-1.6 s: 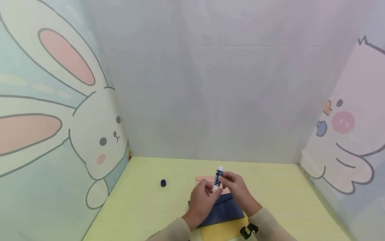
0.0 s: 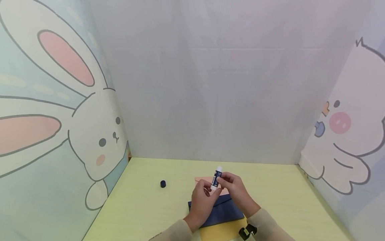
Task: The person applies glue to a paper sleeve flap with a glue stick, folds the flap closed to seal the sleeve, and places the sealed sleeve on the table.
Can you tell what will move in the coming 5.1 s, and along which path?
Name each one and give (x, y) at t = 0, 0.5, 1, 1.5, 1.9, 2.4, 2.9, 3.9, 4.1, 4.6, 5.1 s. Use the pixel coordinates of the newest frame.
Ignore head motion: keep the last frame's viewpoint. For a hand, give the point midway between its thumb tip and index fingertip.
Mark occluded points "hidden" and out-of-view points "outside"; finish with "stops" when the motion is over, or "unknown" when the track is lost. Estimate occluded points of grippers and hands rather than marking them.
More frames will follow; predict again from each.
blue and white glue stick: (217, 179) (218, 178) (217, 180) (218, 179) (218, 179) (218, 179) (217, 179) (217, 181) (217, 181) (219, 179) (222, 190)
left hand: (218, 191) (219, 191) (218, 191) (218, 192) (218, 193) (218, 191) (219, 191) (218, 192) (218, 192) (218, 191) (197, 182)
right hand: (218, 181) (218, 181) (218, 181) (219, 181) (219, 181) (219, 180) (219, 181) (218, 183) (218, 182) (220, 181) (220, 193)

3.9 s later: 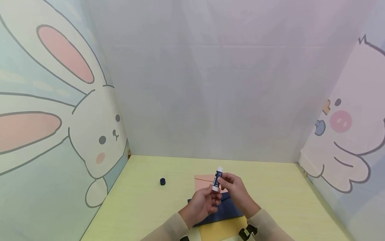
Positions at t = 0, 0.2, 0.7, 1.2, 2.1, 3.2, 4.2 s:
blue and white glue stick: (217, 179) (217, 179) (219, 178) (222, 188) (219, 191) (219, 187) (220, 184)
dark blue glue stick cap: (162, 181) (162, 181) (162, 181) (162, 181) hidden (196, 171) (208, 182)
left hand: (218, 190) (218, 190) (219, 189) (197, 180) (164, 181) (198, 173) (209, 185)
right hand: (218, 181) (218, 180) (220, 179) (220, 191) (218, 194) (217, 190) (214, 187)

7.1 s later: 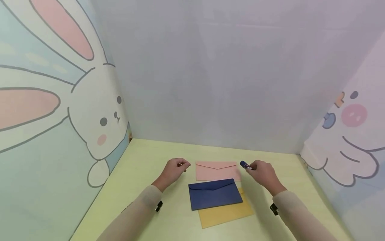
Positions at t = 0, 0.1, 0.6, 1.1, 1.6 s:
blue and white glue stick: (250, 169) (251, 171) (250, 185) stops
dark blue glue stick cap: (244, 164) (246, 166) (247, 179) stops
right hand: (251, 172) (251, 176) (251, 192) stops

